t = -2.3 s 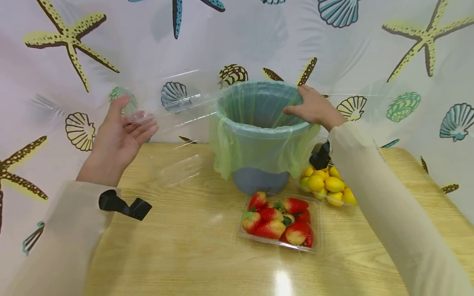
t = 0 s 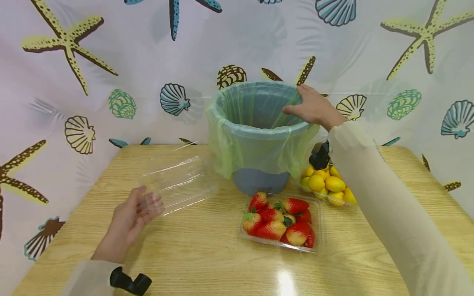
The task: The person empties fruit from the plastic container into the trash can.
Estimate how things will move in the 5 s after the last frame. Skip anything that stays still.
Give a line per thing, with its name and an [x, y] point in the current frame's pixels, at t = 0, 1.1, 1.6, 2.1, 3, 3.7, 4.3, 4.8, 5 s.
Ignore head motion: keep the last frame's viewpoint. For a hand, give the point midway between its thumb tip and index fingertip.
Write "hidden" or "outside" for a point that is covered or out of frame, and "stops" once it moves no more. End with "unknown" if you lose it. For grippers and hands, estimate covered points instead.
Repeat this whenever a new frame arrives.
empty clear plastic tray: [178, 184] [193, 204] [190, 209] [195, 206] stops
left hand: [147, 184] [159, 197] [158, 201] [145, 188] [152, 136] [190, 107] [212, 96] [227, 95] [227, 99]

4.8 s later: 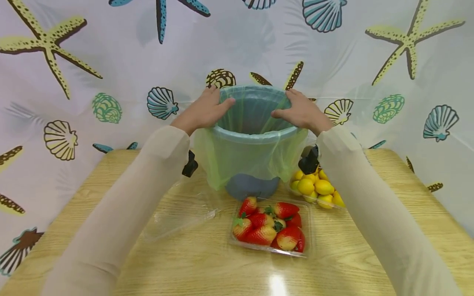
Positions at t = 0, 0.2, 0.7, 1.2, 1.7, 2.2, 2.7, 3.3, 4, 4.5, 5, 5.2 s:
clear plastic strawberry tray: [271, 229] [271, 229] [271, 229] [271, 229] [271, 229] [271, 229] [271, 229] [281, 229] [284, 229] [294, 229] [320, 221] [328, 211]
pile of red strawberries: [269, 226] [269, 226] [269, 226] [269, 226] [269, 226] [269, 226] [269, 226] [277, 227] [281, 226] [290, 223] [314, 214] [323, 205]
right hand: [263, 106] [263, 103] [275, 106] [290, 135] [305, 175] [302, 203] [292, 216] [290, 219] [295, 217] [305, 210] [329, 204] [340, 198]

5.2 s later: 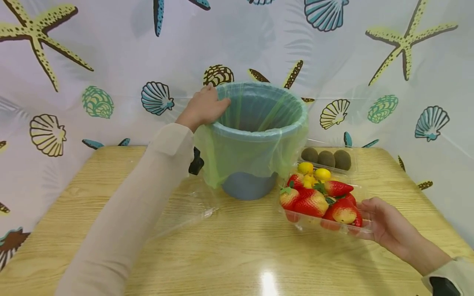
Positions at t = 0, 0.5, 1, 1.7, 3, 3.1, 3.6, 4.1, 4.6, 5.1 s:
clear plastic strawberry tray: [326, 210] [335, 184] [339, 171] [351, 143] [323, 90] [315, 90] [294, 90] [285, 86] stops
pile of red strawberries: [321, 204] [333, 179] [338, 165] [350, 138] [321, 85] [314, 85] [293, 86] [282, 90] [276, 99] [249, 122]
right hand: [337, 197] [350, 185] [344, 170] [352, 145] [333, 87] [327, 85] [302, 83] [291, 79] [284, 80] [283, 82]

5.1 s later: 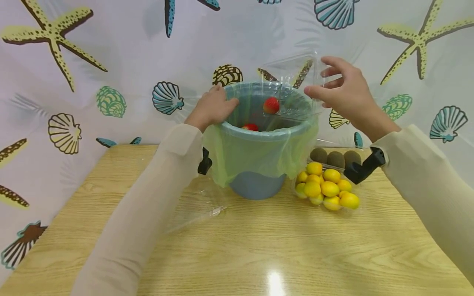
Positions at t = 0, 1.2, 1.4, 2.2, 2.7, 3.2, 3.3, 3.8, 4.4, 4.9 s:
clear plastic strawberry tray: [292, 87] [292, 88] [293, 88] [304, 91] [335, 98] [368, 115] [374, 118] [368, 147] [336, 183] [324, 206]
right hand: [293, 81] [295, 83] [299, 83] [313, 88] [344, 91] [372, 108] [381, 112] [378, 143] [344, 175] [331, 192]

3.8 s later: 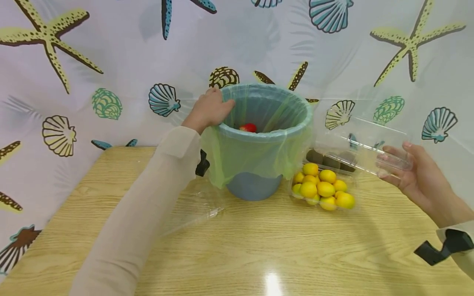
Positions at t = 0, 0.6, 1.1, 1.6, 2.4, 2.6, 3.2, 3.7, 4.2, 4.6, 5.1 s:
clear plastic strawberry tray: [363, 148] [332, 183] [320, 206] [306, 232] [292, 240] stops
right hand: [372, 144] [339, 175] [327, 193] [308, 209] [303, 223] [303, 222] [308, 216] [320, 208] [328, 200] [331, 193] [332, 191]

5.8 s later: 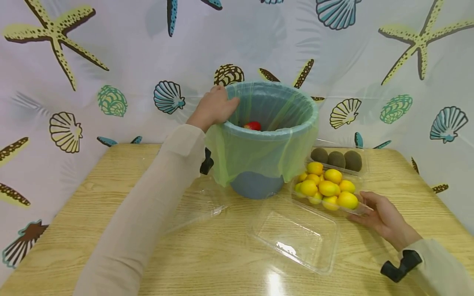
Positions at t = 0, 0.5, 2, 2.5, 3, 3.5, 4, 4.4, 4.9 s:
clear plastic tray of yellow lemons: [327, 187] [328, 189] [339, 187] [350, 175] [355, 158] [360, 142] [366, 121] [369, 100] [352, 87]
right hand: [334, 187] [333, 187] [345, 186] [357, 178] unknown

